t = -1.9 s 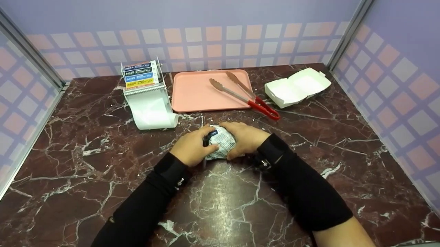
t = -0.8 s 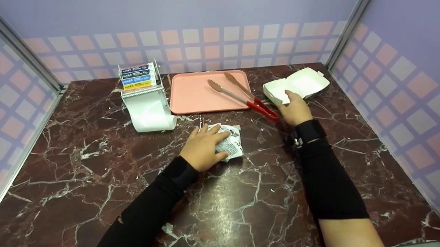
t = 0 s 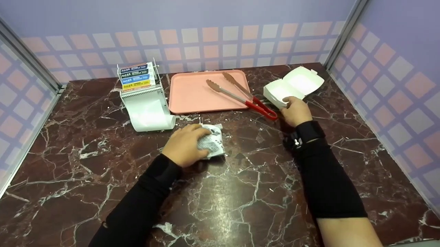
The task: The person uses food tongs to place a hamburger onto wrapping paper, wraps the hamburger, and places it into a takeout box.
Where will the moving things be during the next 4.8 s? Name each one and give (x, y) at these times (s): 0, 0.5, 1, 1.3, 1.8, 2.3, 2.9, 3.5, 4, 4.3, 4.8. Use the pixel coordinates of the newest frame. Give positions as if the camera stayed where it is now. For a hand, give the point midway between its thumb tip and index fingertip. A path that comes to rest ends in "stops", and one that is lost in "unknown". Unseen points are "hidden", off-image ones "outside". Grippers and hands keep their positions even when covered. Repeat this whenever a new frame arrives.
paper-wrapped hamburger: (207, 141) (191, 137) (184, 134) (184, 134) (185, 133) (185, 133) (185, 133) (185, 133) (192, 127) (214, 130) (229, 135)
clamshell takeout box: (293, 88) (299, 80) (259, 76) (230, 94) (223, 120) (225, 125) stops
left hand: (208, 138) (191, 135) (183, 134) (184, 134) (186, 135) (184, 134) (183, 131) (182, 131) (192, 125) (212, 126) (226, 131)
right hand: (280, 102) (286, 95) (257, 105) (243, 130) (243, 148) (243, 154) (236, 148) (237, 140) (238, 138) (239, 123) (235, 125)

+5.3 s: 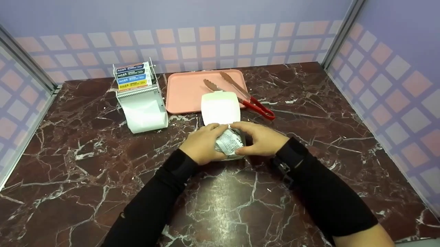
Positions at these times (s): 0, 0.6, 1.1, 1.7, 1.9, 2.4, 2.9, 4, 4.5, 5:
left hand: (225, 137) (213, 137) (213, 137) (217, 136) (216, 136) (214, 135) (213, 137) (215, 143) (210, 140) (211, 136)

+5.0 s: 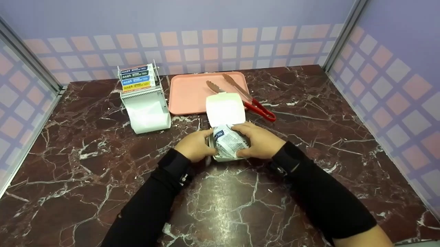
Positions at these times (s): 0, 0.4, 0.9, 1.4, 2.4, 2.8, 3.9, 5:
clamshell takeout box: (228, 126) (227, 126) (228, 126) (228, 125) (228, 125) (229, 134) (230, 137) (230, 138)
left hand: (213, 137) (214, 132) (215, 123) (213, 125) (212, 121) (213, 122) (221, 135) (220, 136)
right hand: (231, 138) (232, 133) (238, 121) (237, 122) (237, 120) (236, 123) (235, 133) (235, 132)

